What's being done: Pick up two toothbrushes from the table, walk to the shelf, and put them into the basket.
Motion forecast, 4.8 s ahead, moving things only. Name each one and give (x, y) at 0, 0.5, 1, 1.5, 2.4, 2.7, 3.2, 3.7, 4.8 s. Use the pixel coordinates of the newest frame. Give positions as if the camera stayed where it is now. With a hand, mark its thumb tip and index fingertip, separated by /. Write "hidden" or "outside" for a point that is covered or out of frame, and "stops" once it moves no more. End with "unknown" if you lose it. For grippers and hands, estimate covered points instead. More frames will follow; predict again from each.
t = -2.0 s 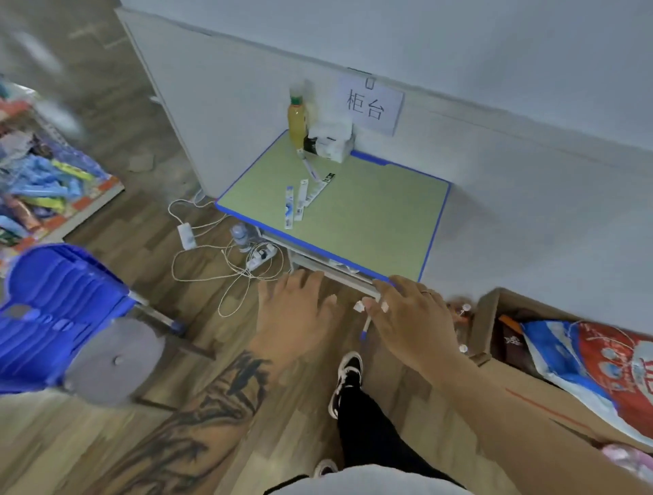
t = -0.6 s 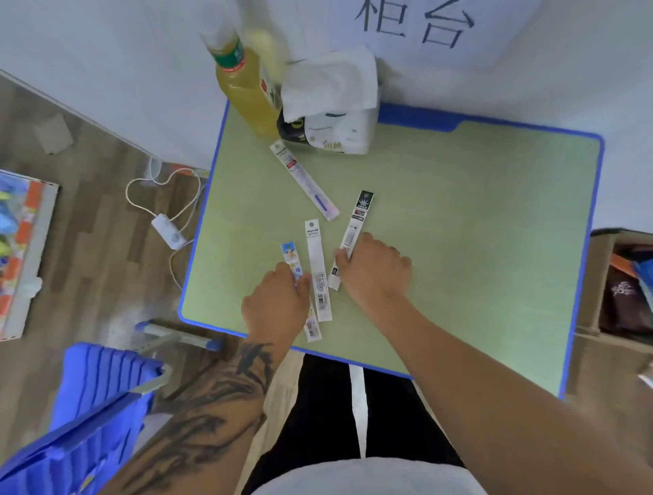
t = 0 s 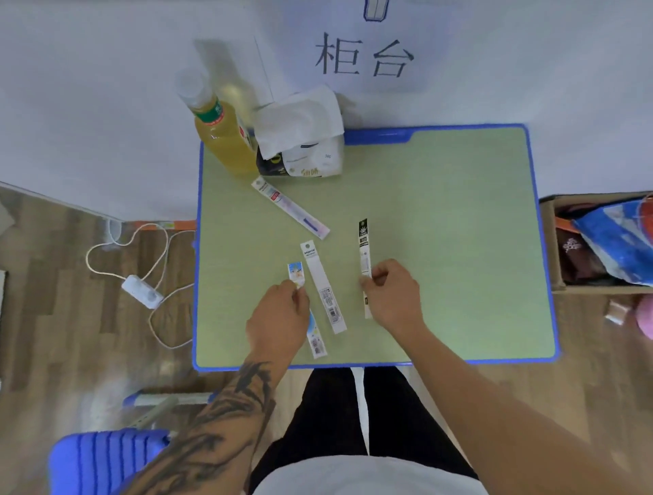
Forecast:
toothbrush in blue cartoon packet: (307, 310) (547, 348) outside hidden hidden hidden hidden hidden hidden
toothbrush in black-topped packet: (365, 267) outside hidden hidden hidden hidden hidden hidden hidden
left hand: (296, 287)/(293, 303) (520, 287)/(500, 277) outside outside outside unknown
right hand: (366, 277)/(372, 279) (562, 325)/(551, 334) outside outside outside unknown

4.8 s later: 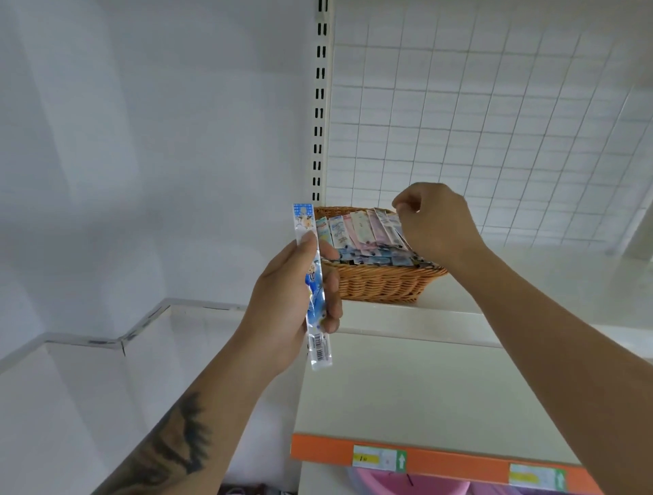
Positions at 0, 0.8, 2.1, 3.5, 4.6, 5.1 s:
toothbrush in blue cartoon packet: (313, 286) (318, 259) hidden hidden hidden hidden
left hand: (310, 236)/(332, 258) (307, 243)/(322, 242) (295, 449)/(284, 381) unknown
right hand: (409, 203)/(394, 207) (334, 278)/(331, 267) (359, 376)/(366, 340) unknown

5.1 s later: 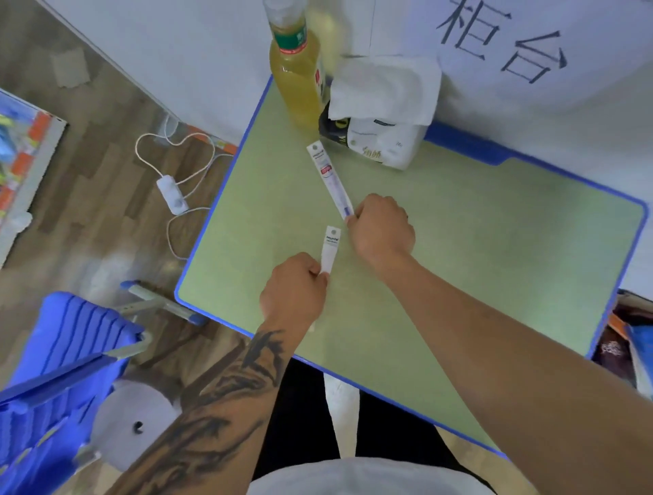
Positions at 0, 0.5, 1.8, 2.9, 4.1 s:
toothbrush in plain white packet: (324, 272) (317, 266) outside hidden hidden
pink toothbrush in red-label packet: (333, 184) (365, 230) outside hidden hidden
left hand: (320, 272)/(317, 272) (324, 262)/(319, 253) outside unknown
right hand: (351, 214)/(362, 211) (374, 278)/(376, 283) outside unknown

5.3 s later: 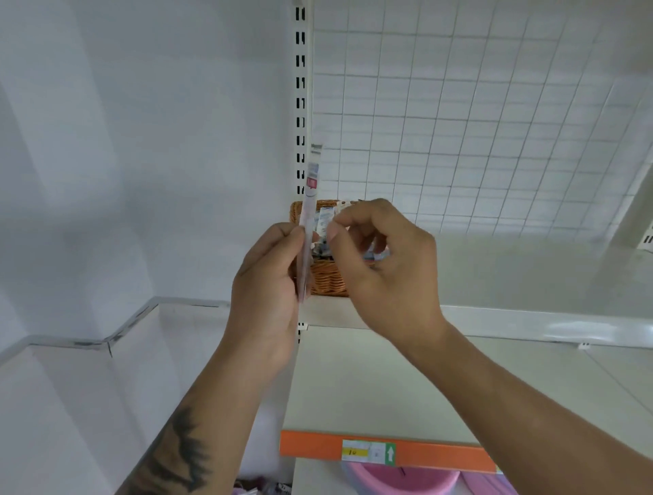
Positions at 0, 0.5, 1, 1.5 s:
pink toothbrush in red-label packet: (308, 218) (332, 211) (351, 221) (349, 224)
left hand: (299, 234)/(312, 249) (293, 259)/(309, 257) (311, 365)/(299, 309) (302, 355)/(292, 309)
right hand: (340, 229)/(339, 228) (336, 242)/(339, 226) (367, 211)/(361, 218) (358, 197)/(360, 205)

